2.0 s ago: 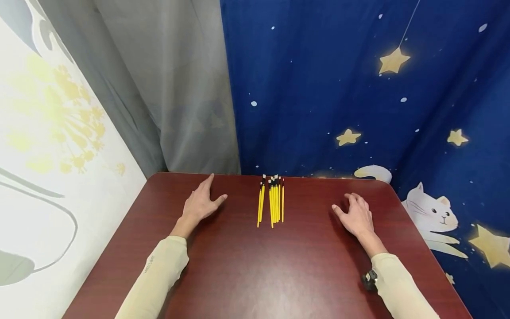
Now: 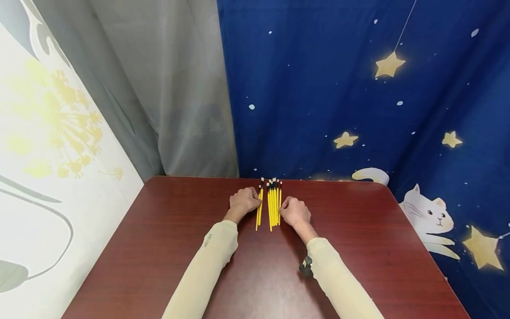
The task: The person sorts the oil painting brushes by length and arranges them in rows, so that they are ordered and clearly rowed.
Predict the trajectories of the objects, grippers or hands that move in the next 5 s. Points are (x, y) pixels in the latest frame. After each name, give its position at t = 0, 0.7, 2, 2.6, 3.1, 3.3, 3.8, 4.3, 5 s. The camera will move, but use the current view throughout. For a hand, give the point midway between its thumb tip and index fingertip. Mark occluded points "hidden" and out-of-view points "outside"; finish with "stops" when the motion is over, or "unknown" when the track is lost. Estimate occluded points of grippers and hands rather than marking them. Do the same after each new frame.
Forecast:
thin yellow paintbrush: (258, 207) (257, 207) (265, 201) (288, 198) (299, 204) (300, 203) stops
thin yellow paintbrush: (280, 204) (283, 203) (289, 200) (303, 199) (310, 203) (310, 203) (309, 202) stops
left hand: (252, 201) (253, 203) (260, 198) (283, 195) (294, 201) stops
right hand: (278, 209) (279, 213) (286, 210) (301, 209) (307, 213) (308, 213) (307, 212) stops

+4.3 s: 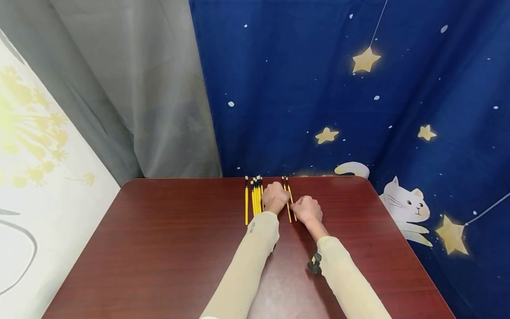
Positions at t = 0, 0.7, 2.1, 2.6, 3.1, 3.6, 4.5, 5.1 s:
left hand: (281, 196) (281, 196) (251, 183) (245, 193) (249, 196) (251, 197) stops
right hand: (290, 209) (288, 208) (279, 190) (267, 196) (262, 202) (262, 205) (263, 211) (262, 211)

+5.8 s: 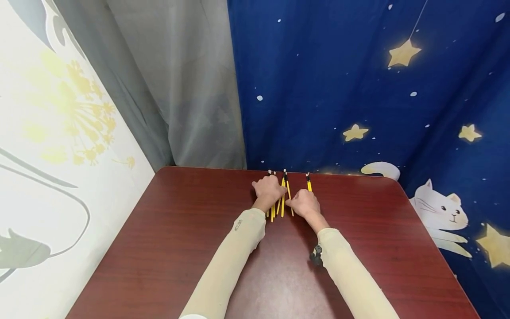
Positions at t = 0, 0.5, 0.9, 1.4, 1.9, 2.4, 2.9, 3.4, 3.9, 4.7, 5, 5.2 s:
thin yellow paintbrush: (284, 193) (288, 189) (297, 187) (304, 192) (306, 196) stops
thin yellow paintbrush: (289, 193) (299, 189) (311, 190) (320, 191) (319, 194) (318, 195) stops
left hand: (276, 190) (282, 188) (290, 187) (298, 191) (299, 195) (299, 194) (301, 194) (302, 194) (302, 194) (296, 181) (289, 176) (278, 175)
right hand: (286, 205) (295, 201) (307, 199) (316, 203) (316, 205) (314, 206) (313, 206) (312, 206) (313, 205) (311, 197) (306, 195) (304, 196)

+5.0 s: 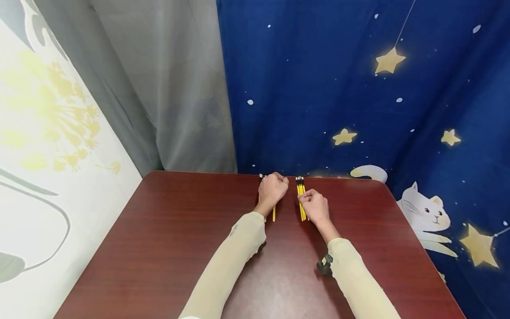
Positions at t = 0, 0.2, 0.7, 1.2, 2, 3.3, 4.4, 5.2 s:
wide yellow paintbrush: (260, 197) (260, 197) (260, 197) (260, 197) (260, 198) (261, 197) (268, 222) (266, 251)
wide yellow paintbrush: (274, 198) (274, 198) (274, 198) (274, 198) (273, 199) (272, 197) (275, 222) (278, 252)
left hand: (281, 179) (270, 178) (254, 187) (252, 196) (253, 197) (256, 197) (261, 224) (258, 251)
right hand: (297, 198) (295, 199) (281, 201) (272, 206) (268, 209) (267, 208) (273, 234) (277, 266)

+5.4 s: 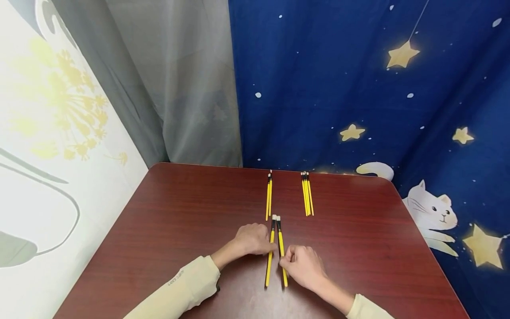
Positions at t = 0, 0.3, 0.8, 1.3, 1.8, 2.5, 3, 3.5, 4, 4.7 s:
left hand: (263, 250) (264, 253) (264, 253) (264, 254) (263, 238) (258, 201) (261, 196) stops
right hand: (281, 263) (279, 267) (277, 270) (276, 269) (278, 250) (275, 202) (271, 192) stops

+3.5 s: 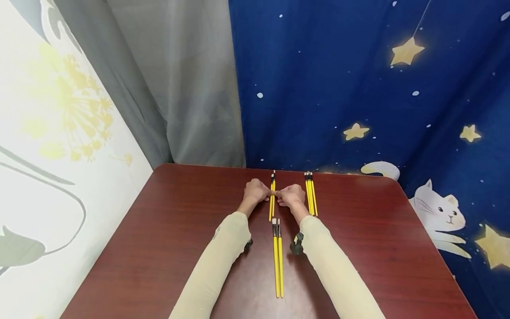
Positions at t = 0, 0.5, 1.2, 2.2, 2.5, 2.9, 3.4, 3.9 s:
medium yellow paintbrush: (272, 197) (273, 197) (272, 197) (263, 190) (258, 189) (256, 188) (252, 189) (252, 190)
medium yellow paintbrush: (274, 193) (275, 192) (276, 193) (271, 188) (266, 189) (259, 187) stops
left hand: (266, 194) (267, 196) (267, 197) (259, 192) (254, 188) (252, 186) (246, 187) (248, 188)
right hand: (271, 193) (272, 193) (273, 195) (267, 190) (262, 189) (256, 189) stops

